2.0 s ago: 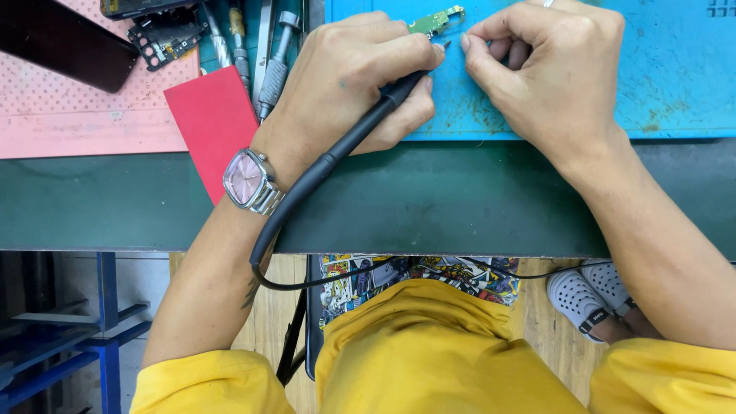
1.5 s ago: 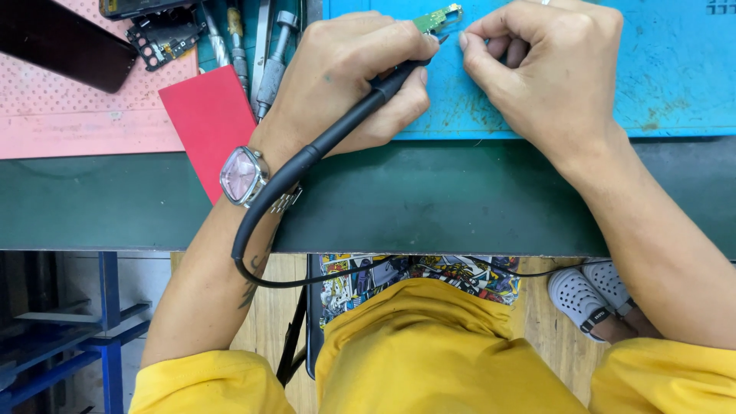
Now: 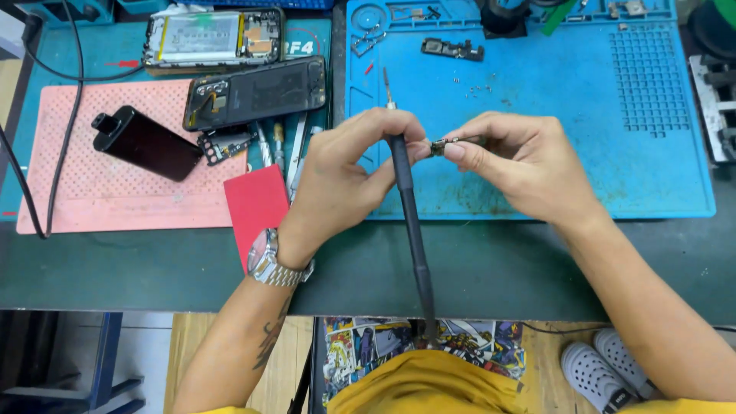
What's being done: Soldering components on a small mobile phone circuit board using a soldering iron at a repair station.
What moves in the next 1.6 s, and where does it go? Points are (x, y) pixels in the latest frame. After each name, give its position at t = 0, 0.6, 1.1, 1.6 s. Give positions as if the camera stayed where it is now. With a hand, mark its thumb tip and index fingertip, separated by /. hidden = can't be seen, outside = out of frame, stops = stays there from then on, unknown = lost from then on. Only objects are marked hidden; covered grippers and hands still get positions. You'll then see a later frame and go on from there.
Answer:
black corded soldering iron: (405, 184) (409, 175) (361, 217) (235, 180)
small green circuit board: (457, 145) (441, 135) (460, 142) (545, 154)
left hand: (421, 148)/(417, 142) (418, 131)/(406, 124) (394, 127)/(385, 106) (297, 71)/(262, 52)
right hand: (448, 150)/(443, 147) (489, 113)/(497, 114) (485, 132)/(488, 139) (560, 154)/(579, 168)

